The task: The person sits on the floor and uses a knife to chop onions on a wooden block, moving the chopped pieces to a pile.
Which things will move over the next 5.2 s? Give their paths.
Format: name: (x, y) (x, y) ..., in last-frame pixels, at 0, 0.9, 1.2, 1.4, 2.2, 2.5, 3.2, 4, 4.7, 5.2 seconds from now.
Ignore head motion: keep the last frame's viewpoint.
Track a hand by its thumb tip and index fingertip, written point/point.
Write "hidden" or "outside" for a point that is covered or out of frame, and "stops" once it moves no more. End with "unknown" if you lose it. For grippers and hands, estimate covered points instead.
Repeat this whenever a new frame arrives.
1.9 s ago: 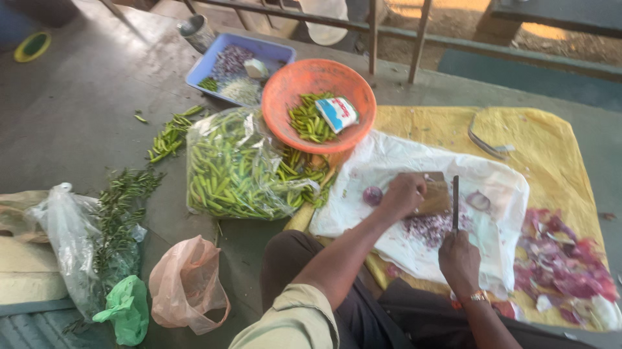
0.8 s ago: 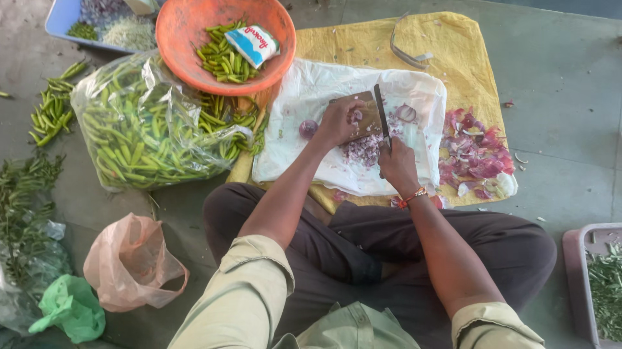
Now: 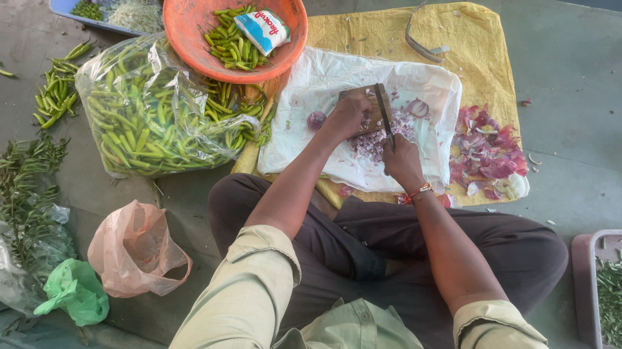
black-bladed knife: (385, 115) (378, 116) (378, 115) (376, 114) (370, 109) (371, 104) (367, 103) (366, 113) (368, 111) (375, 126)
right hand: (384, 140)/(389, 151) (381, 140)/(389, 148) (381, 140)/(388, 148) (380, 140)/(388, 146) (374, 144)/(380, 143) (371, 134)/(376, 134) (371, 138)/(377, 135) (369, 146)/(377, 144) (373, 143)/(380, 143) (375, 162)/(380, 159)

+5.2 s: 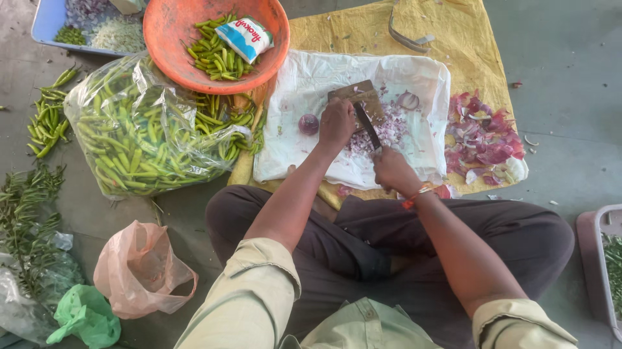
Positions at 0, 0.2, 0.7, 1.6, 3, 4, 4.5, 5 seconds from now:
black-bladed knife: (368, 127) (369, 118) (364, 131) (444, 110) (383, 123) (359, 148) (365, 142) (363, 142)
left hand: (350, 108)/(348, 111) (352, 106)/(349, 106) (354, 107)/(350, 106) (407, 161)/(413, 123) (219, 70)/(246, 52) (221, 65)/(246, 54) (226, 60)/(256, 51) (235, 59)/(256, 53)
right hand: (371, 163)/(377, 159) (375, 149)/(383, 148) (368, 161)/(378, 160) (444, 149)/(456, 158) (389, 167)/(386, 168) (379, 167)/(379, 161) (379, 161)/(379, 154) (378, 161)/(381, 153)

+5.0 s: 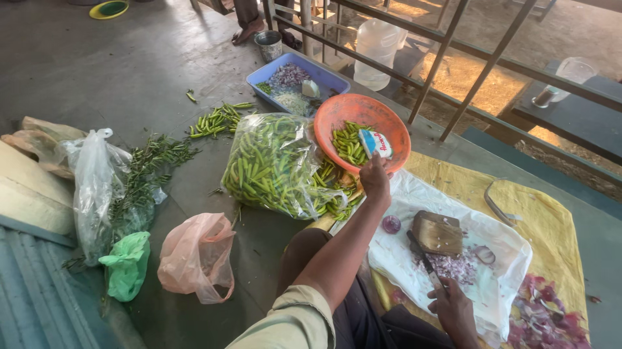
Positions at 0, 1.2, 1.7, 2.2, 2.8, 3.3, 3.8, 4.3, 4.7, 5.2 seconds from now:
black-bladed knife: (427, 262) (494, 253) (544, 251) (557, 253) (537, 251) (528, 252) (525, 254) (517, 255) (516, 256) (511, 258)
left hand: (373, 153)/(383, 158) (449, 229)/(442, 197) (480, 253)/(470, 227) (466, 252)/(454, 220) (457, 254)/(447, 213) (473, 234)/(455, 225) (450, 214)/(442, 207) (448, 213)/(445, 214) (444, 212)/(443, 212) (430, 272)/(452, 248)
right hand: (436, 285)/(439, 281) (509, 287)/(506, 279) (554, 287)/(554, 279) (567, 290)/(566, 279) (551, 289)/(548, 278) (543, 289)/(540, 278) (539, 288)/(538, 279) (531, 287)/(529, 279) (530, 288)/(530, 281) (531, 294)/(527, 283)

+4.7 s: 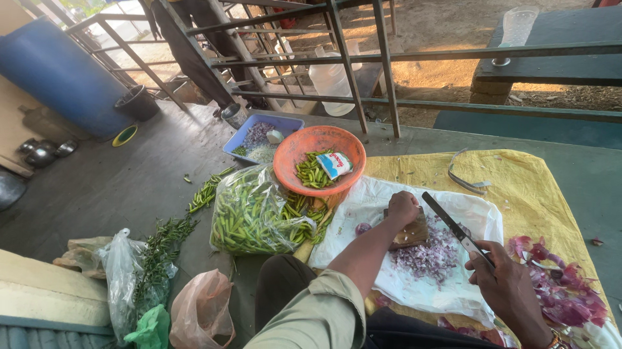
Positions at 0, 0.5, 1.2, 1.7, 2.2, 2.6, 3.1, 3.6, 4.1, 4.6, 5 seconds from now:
black-bladed knife: (453, 227) (453, 231) (439, 251) (436, 253) (435, 248) (440, 246) (441, 238) (440, 244) (441, 250) stops
left hand: (417, 206)/(416, 207) (410, 267)/(423, 238) (412, 316)/(418, 304) (406, 306)/(419, 294) (390, 296)/(395, 280) (379, 287)/(380, 275) (393, 271)/(395, 271) (397, 273)/(398, 274) (400, 275)/(401, 274) (398, 274)/(399, 271) (399, 262)/(398, 258)
right hand: (470, 254)/(476, 247) (476, 260)/(477, 251) (460, 276)/(464, 269) (455, 275)/(459, 268) (454, 272)/(458, 267) (456, 267)/(458, 262) (458, 264)/(462, 258) (460, 270)/(467, 262) (459, 273)/(466, 268) (461, 277)/(465, 269) (463, 276)/(466, 270)

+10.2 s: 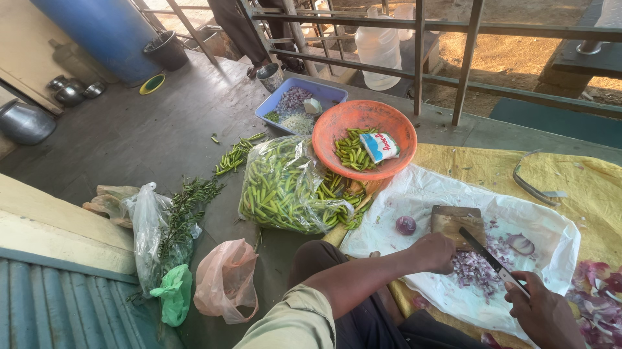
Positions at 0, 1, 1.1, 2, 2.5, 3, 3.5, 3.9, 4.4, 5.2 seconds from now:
black-bladed knife: (488, 257) (486, 256) (483, 254) (487, 250) (492, 247) (478, 242) (487, 229) (595, 228) (529, 221) (514, 219)
sliced red onion half: (522, 245) (522, 245) (522, 245) (522, 245) (522, 245) (522, 245) (522, 245) (522, 245) (522, 245) (498, 231)
left hand: (448, 266)/(446, 258) (451, 265)/(459, 266) (452, 264)/(460, 265) (449, 266)/(452, 266) (446, 273)/(451, 270) (453, 274)/(463, 273) (451, 275)/(460, 274) (436, 274)/(437, 271) (434, 289)/(434, 275) (472, 238)/(466, 238)
right hand: (509, 286)/(515, 280) (508, 286)/(515, 281) (509, 287)/(513, 282) (508, 282)/(511, 276) (516, 279)/(520, 275) (491, 274)/(494, 270) (498, 268)/(506, 260) (571, 271)/(590, 284) (524, 253)/(532, 254) (488, 236)/(498, 230)

